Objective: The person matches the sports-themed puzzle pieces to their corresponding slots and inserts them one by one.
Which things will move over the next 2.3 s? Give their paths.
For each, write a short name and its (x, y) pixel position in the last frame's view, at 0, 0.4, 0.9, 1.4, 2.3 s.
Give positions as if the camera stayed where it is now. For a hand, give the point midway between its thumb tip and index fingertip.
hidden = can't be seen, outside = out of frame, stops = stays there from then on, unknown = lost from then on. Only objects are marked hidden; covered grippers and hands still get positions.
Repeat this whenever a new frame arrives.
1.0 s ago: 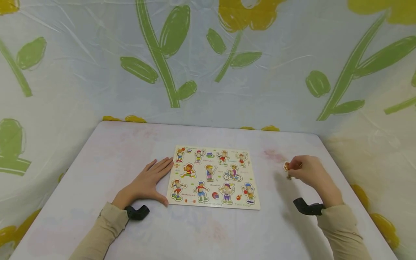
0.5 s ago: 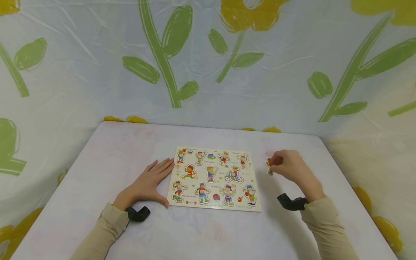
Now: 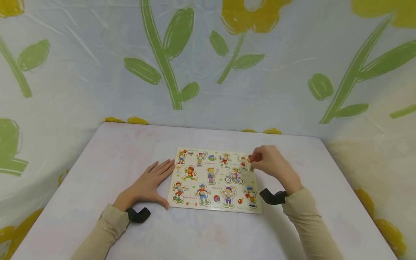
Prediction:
small cartoon athlete puzzle piece: (251, 162) (240, 156) (223, 156) (207, 158) hidden
right hand: (260, 163) (249, 158) (232, 157) (215, 160) unknown

